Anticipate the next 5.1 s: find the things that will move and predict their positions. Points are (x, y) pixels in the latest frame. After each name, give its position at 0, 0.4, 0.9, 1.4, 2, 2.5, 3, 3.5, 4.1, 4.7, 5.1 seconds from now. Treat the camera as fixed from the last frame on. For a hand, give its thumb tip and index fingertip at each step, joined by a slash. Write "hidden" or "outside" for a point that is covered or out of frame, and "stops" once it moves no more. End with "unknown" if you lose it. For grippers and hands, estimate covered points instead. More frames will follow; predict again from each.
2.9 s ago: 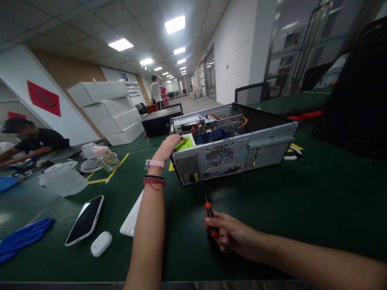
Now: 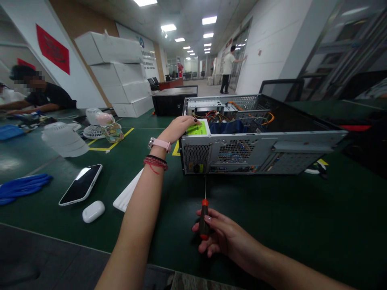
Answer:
orange and black screwdriver: (205, 208) (207, 207) (206, 207) (199, 214) (184, 192) (186, 192) (186, 193) (186, 191) (190, 191) stops
right hand: (203, 216)/(199, 215) (202, 218)/(204, 220) (204, 214)/(201, 215) (198, 236)/(194, 225) (181, 212)/(177, 203) (183, 213)/(178, 203) (183, 214)/(179, 204) (183, 213)/(179, 203) (186, 209)/(182, 207) (196, 210)/(181, 204) (193, 213)/(185, 206)

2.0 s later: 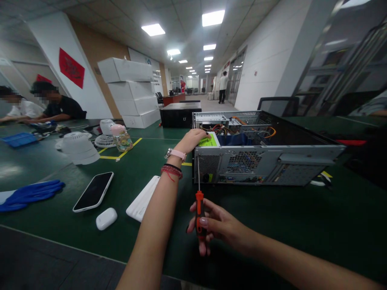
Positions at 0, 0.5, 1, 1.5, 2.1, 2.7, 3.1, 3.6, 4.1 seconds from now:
orange and black screwdriver: (200, 200) (202, 200) (202, 201) (202, 199) (206, 199) (206, 198) (206, 198) (209, 198) (210, 197)
right hand: (198, 219)/(192, 211) (201, 220)/(194, 211) (201, 221)/(194, 212) (201, 220)/(195, 211) (205, 216)/(199, 215) (215, 217)/(199, 212) (211, 220)/(201, 214) (212, 208)/(207, 213) (213, 208)/(209, 214)

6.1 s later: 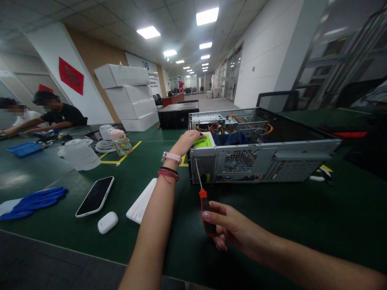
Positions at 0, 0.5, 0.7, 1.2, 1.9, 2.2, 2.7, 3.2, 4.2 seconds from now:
right hand: (202, 213)/(203, 213) (200, 212)/(201, 212) (205, 215)/(193, 210) (203, 216)/(201, 215) (207, 215)/(195, 210) (206, 216)/(195, 210) (204, 218)/(200, 213) (206, 215)/(200, 210) (206, 211)/(205, 210)

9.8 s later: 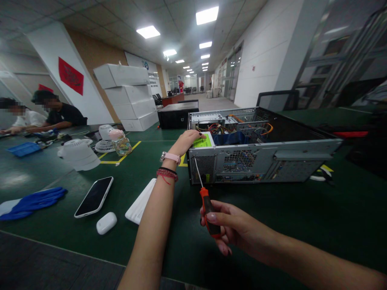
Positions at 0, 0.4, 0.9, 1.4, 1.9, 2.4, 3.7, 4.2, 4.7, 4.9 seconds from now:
orange and black screwdriver: (206, 198) (205, 198) (206, 198) (211, 198) (211, 198) (212, 198) (222, 196) (217, 195) (220, 195) (222, 195)
right hand: (206, 215)/(203, 213) (207, 213)/(198, 212) (208, 216)/(200, 214) (208, 212)/(201, 211) (207, 213)/(201, 211) (209, 214)/(201, 211) (216, 204)/(214, 208) (220, 209)/(203, 201) (215, 206)/(213, 208) (215, 205)/(214, 208)

